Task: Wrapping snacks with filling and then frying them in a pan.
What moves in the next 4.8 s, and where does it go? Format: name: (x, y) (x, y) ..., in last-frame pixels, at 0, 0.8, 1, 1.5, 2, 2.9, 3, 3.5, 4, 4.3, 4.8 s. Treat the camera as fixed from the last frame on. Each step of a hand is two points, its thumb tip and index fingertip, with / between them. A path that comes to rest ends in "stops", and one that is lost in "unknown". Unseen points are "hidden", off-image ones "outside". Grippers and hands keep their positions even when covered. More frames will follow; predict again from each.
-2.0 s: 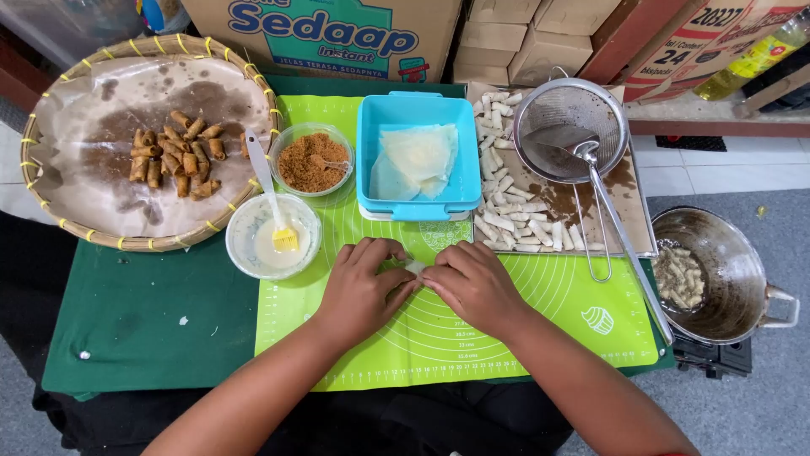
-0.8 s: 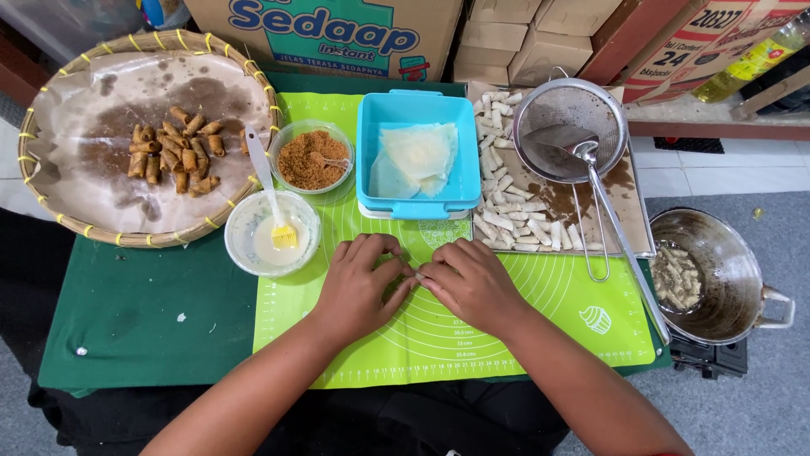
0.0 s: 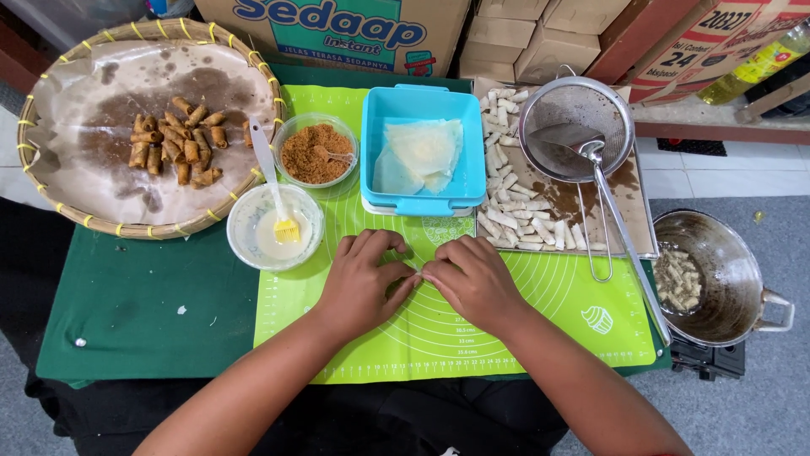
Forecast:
small white rolled snack: (419, 272) (418, 270) (421, 266) (429, 264) (433, 270) (527, 201) (533, 200) (537, 193) (541, 185) stops
thin triangular pastry wrapper: (424, 148) (424, 148) (424, 148) (424, 148) (424, 148) (424, 148) (424, 148) (424, 148) (411, 149) (438, 149) (440, 224)
left hand: (415, 276)/(406, 277) (415, 274)/(407, 268) (414, 268)/(405, 268) (420, 264)/(416, 267) (419, 268)/(417, 269) (478, 273)/(476, 233) (487, 273)/(482, 230) (477, 264)/(483, 230) (415, 195)/(406, 183) (415, 191)/(407, 164) (424, 225)/(424, 208)
right hand: (426, 273)/(427, 272) (425, 273)/(426, 268) (431, 271)/(426, 260) (431, 272)/(428, 245) (433, 277)/(434, 268) (541, 207)/(533, 194) (557, 205)/(543, 191) (530, 194)/(521, 182) (439, 160)/(438, 158) (459, 131)/(452, 133) (473, 195)/(456, 200)

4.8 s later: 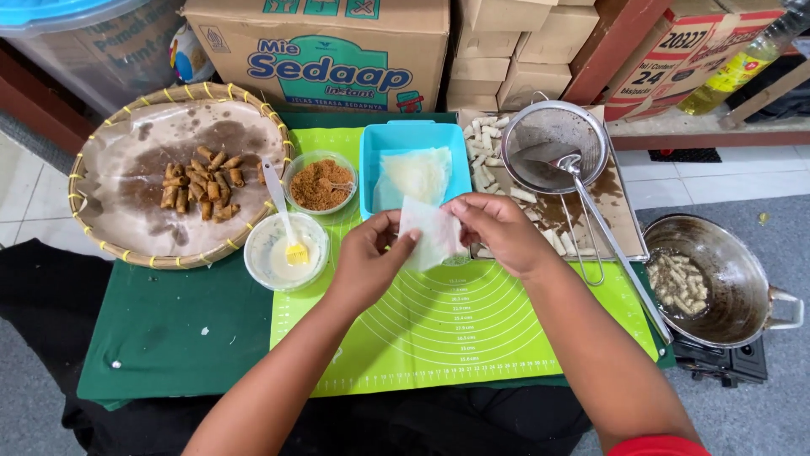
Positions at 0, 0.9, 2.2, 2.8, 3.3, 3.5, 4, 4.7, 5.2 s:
thin triangular pastry wrapper: (429, 234) (415, 295) (418, 297) (418, 297) (418, 297) (418, 297) (418, 297) (425, 296) (424, 293)
pastry brush with yellow bristles: (282, 212) (282, 212) (405, 258) (444, 220) (462, 209) (464, 213) (467, 220) (452, 237) (455, 235)
plastic cup of white paste: (286, 252) (286, 252) (399, 285) (381, 279) (320, 262) (289, 260) (287, 255) (280, 253) (280, 253)
left hand: (415, 236)/(414, 222) (327, 277)/(262, 216) (405, 325)/(383, 239) (389, 313)/(367, 240) (339, 297)/(296, 234) (307, 292)/(257, 226) (320, 297)/(249, 220) (395, 306)/(399, 293) (395, 304)/(399, 290)
right hand: (457, 208)/(444, 213) (442, 285)/(437, 282) (411, 232)/(407, 220) (469, 198)/(458, 191) (498, 187)/(484, 177) (498, 190)/(487, 183) (496, 197)/(488, 191) (475, 217)/(465, 215) (479, 215)/(470, 210)

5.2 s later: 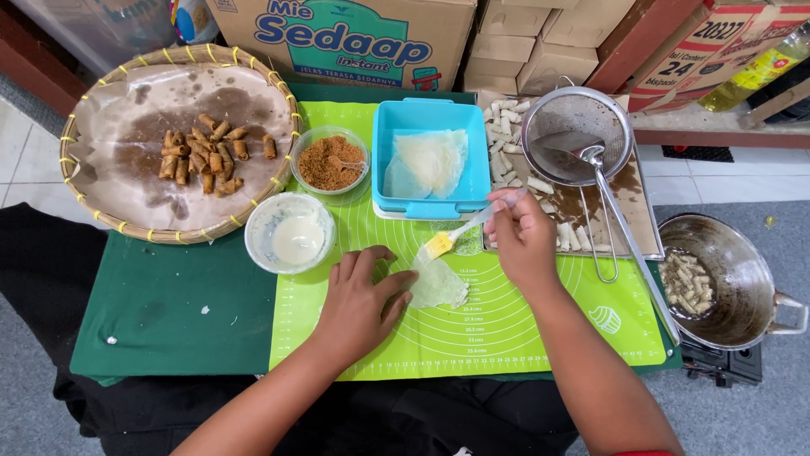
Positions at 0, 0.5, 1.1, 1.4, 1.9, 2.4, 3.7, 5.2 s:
pastry brush with yellow bristles: (472, 224) (474, 222) (481, 204) (404, 195) (332, 218) (322, 224) stops
small clear plastic spoon: (349, 163) (349, 163) (349, 163) (349, 163) (349, 163) (349, 165) (336, 159) (452, 205)
left hand: (405, 292)/(409, 278) (403, 293)/(409, 279) (397, 303)/(408, 278) (359, 274)/(327, 212) (301, 238)/(256, 178) (318, 196)/(285, 161) (291, 181)/(285, 162) (400, 279)/(403, 261)
right hand: (500, 205)/(490, 199) (506, 204)/(495, 198) (524, 185)/(511, 174) (459, 175)/(446, 165) (375, 198)/(354, 188) (362, 165)/(363, 161) (351, 144)/(360, 165) (479, 195)/(470, 202)

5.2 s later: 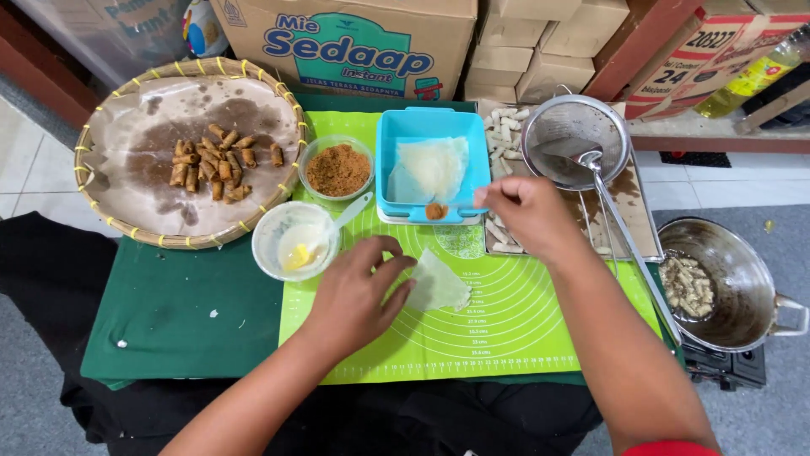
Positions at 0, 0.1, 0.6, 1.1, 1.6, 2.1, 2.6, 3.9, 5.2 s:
small clear plastic spoon: (458, 209) (462, 231) (461, 267) (455, 275) (459, 272) (459, 269) (452, 270) (462, 197) (357, 165)
left hand: (408, 281)/(411, 262) (417, 295)/(416, 276) (420, 301)/(416, 284) (422, 301)/(418, 286) (418, 297)/(415, 287) (419, 298)/(415, 286) (419, 294)/(417, 284) (311, 209)/(304, 183) (414, 295)/(393, 284)
right hand: (484, 199)/(475, 205) (490, 215)/(477, 225) (482, 260)/(479, 266) (476, 265)/(471, 267) (480, 263)/(476, 267) (479, 262)/(477, 268) (472, 262)/(466, 266) (495, 190)/(480, 204) (468, 291)/(475, 287)

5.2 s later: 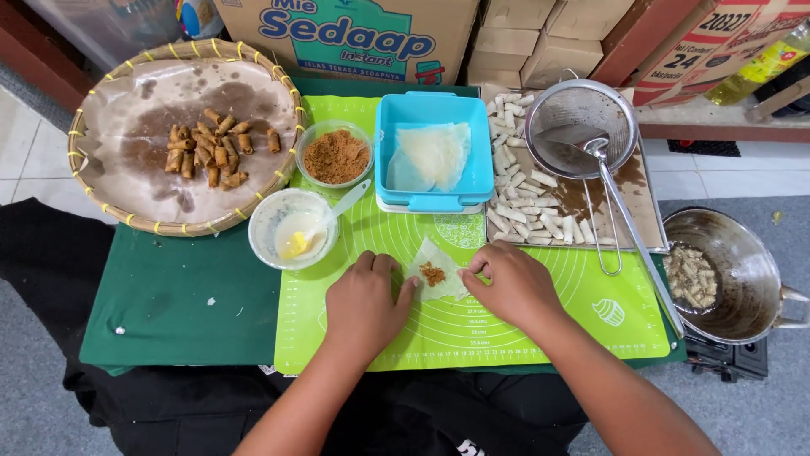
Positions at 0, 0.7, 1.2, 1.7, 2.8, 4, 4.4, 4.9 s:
thin triangular pastry wrapper: (435, 272) (437, 275) (437, 268) (434, 262) (431, 258) (429, 250) stops
left hand: (412, 284)/(392, 273) (419, 277)/(410, 264) (417, 264)/(414, 247) (407, 271)/(403, 244) (416, 270)/(410, 230) (422, 269)/(417, 227) (423, 272)/(419, 228) (421, 281)/(421, 271)
right hand: (467, 280)/(474, 275) (463, 280)/(467, 272) (462, 272)/(460, 270) (465, 274)/(471, 270) (447, 255)/(439, 256) (437, 266)/(433, 260) (444, 273)/(432, 271) (436, 276)/(440, 276)

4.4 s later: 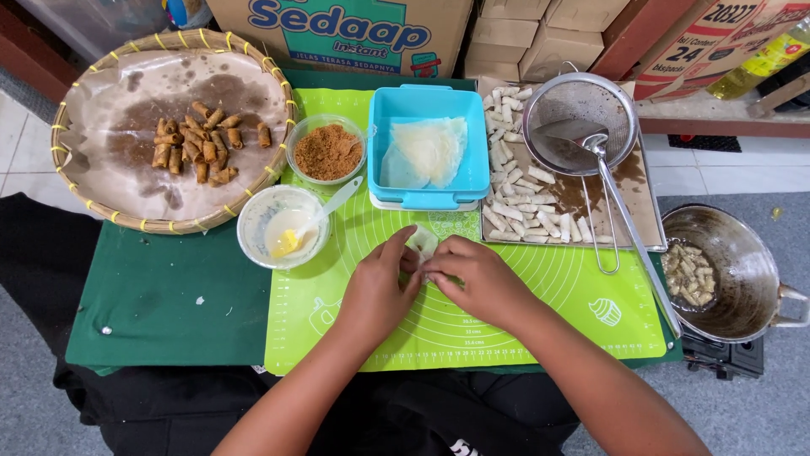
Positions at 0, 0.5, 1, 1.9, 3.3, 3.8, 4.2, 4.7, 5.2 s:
left hand: (416, 273)/(411, 228) (413, 283)/(413, 272) (412, 271)/(410, 267) stops

